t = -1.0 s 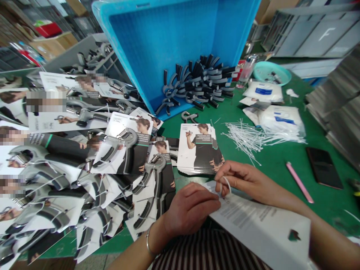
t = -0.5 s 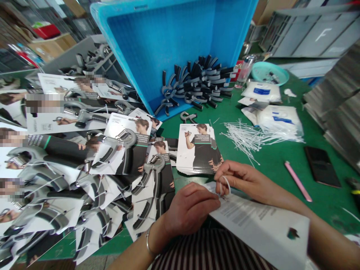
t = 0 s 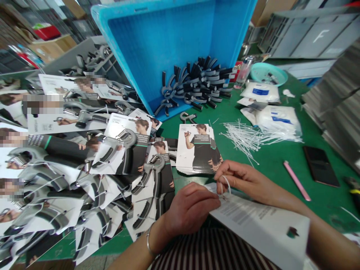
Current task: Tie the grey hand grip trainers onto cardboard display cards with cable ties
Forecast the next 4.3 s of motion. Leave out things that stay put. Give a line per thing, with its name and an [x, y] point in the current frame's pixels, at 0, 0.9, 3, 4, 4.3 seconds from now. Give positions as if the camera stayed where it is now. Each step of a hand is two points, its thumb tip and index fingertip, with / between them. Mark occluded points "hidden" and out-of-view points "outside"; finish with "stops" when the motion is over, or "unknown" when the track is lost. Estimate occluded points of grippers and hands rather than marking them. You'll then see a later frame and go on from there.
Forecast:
printed cardboard display card: [258, 223] [241, 190] [203, 141] [197, 136] [195, 138]
white cable tie: [226, 178] hidden [197, 167] [199, 153] [197, 157]
left hand: [210, 209]/[222, 204] [205, 192]/[209, 185] [192, 147]/[189, 132] [194, 141]/[188, 134] [193, 143]/[186, 133]

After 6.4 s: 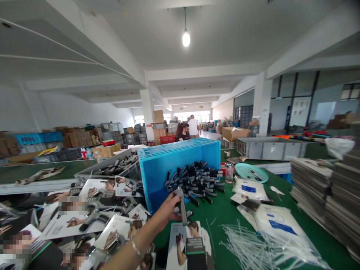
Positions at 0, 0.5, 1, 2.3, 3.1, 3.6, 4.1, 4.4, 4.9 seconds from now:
printed cardboard display card: [190, 251] [190, 251] [190, 251] outside outside stops
grey hand grip trainer: [181, 203] outside outside [186, 261] [187, 262] [187, 261] [185, 263] [188, 253] [186, 264]
left hand: [182, 197]/[183, 195] outside outside [185, 244]/[188, 241] [187, 249]/[188, 249] [187, 251]/[188, 253] [185, 244]/[184, 249] outside outside

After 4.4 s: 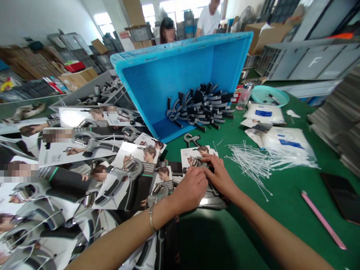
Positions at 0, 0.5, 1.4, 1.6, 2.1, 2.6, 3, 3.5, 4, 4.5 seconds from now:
grey hand grip trainer: [202, 167] [202, 174] [198, 173] [198, 174] [200, 175] [199, 174] [199, 174] [199, 173] [199, 174] [198, 176]
left hand: [207, 185]/[206, 188] [199, 196]/[190, 188] [191, 193]/[192, 187] [187, 190]/[189, 187] [197, 191]/[198, 187] [197, 193]/[200, 188] [196, 193]/[199, 186] [196, 192]/[199, 185] [194, 193]/[197, 185] [196, 193]/[197, 190]
right hand: [205, 169]/[201, 162] [207, 189]/[207, 190] [200, 186]/[198, 184] [202, 184]/[202, 186] [207, 189]/[208, 194] [202, 192]/[202, 194] [202, 192]/[203, 194] [203, 191]/[205, 194] stops

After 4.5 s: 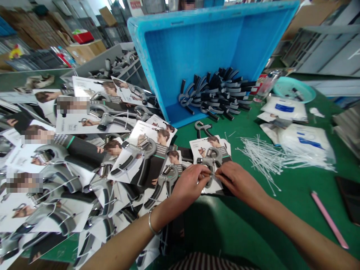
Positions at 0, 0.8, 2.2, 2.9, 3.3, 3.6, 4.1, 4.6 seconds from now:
printed cardboard display card: [211, 164] [214, 164] [214, 168] [213, 186] [211, 186] [212, 185] [223, 189] [242, 227]
grey hand grip trainer: [211, 162] [215, 160] [215, 163] [210, 185] [197, 182] [208, 186] [224, 188] [245, 225]
white cable tie: [213, 174] [217, 182] hidden hidden hidden hidden hidden hidden
white cable tie: hidden hidden hidden [263, 182] [242, 181] [225, 180] [261, 170] [257, 206]
left hand: [208, 178]/[210, 175] [213, 174]/[211, 171] [214, 198]/[219, 202] [196, 186]/[199, 186] [190, 180]/[192, 178] [195, 166]/[198, 167] [206, 174]/[201, 166] [226, 197]/[224, 189]
right hand: [217, 176]/[217, 178] [219, 188]/[216, 188] [216, 134]/[216, 140] [264, 189]/[258, 190] [201, 198]/[203, 201] [223, 183]/[220, 186] [261, 173]/[256, 171] [240, 199]/[235, 195]

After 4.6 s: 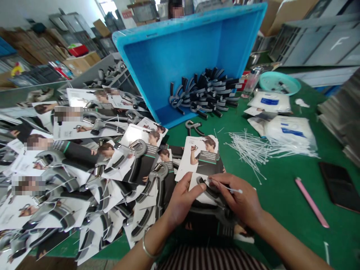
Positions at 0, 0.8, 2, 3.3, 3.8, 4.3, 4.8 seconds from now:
printed cardboard display card: [217, 208] [222, 228] [218, 236] [214, 218] [222, 217] [197, 159] [200, 161]
grey hand grip trainer: [219, 206] [227, 218] [222, 225] [206, 216] [210, 217] [196, 150] [200, 155]
white cable tie: [229, 189] [224, 176] [208, 195] [200, 202] [205, 201] [193, 167] [187, 170]
left hand: [204, 184]/[204, 178] [208, 196]/[204, 189] [198, 206]/[201, 211] [201, 208]/[200, 192] [201, 211]/[204, 203] [193, 172]/[189, 171] [185, 164]/[184, 164]
right hand: [216, 185]/[211, 182] [213, 188]/[213, 190] [208, 198]/[206, 196] [204, 213]/[203, 209] [218, 217]/[203, 202] [207, 167]/[202, 165] [222, 164]/[219, 162]

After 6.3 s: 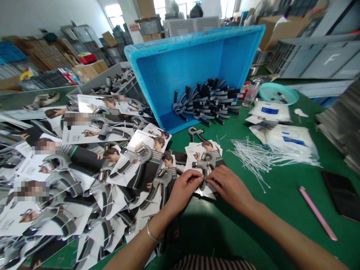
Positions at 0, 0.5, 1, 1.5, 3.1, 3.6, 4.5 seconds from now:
printed cardboard display card: [204, 169] [203, 168] [203, 168] [204, 168] [197, 159] [95, 113] hidden
grey hand grip trainer: [205, 164] [205, 163] [205, 164] [206, 163] [196, 154] [99, 110] hidden
white cable tie: [204, 179] [203, 179] [204, 180] [205, 180] [182, 173] hidden hidden
left hand: [201, 179]/[203, 179] [201, 179]/[203, 180] [201, 182]/[203, 183] [204, 181]/[203, 183] [183, 177]/[185, 166] [100, 105]/[92, 102] [167, 66]/[160, 44]

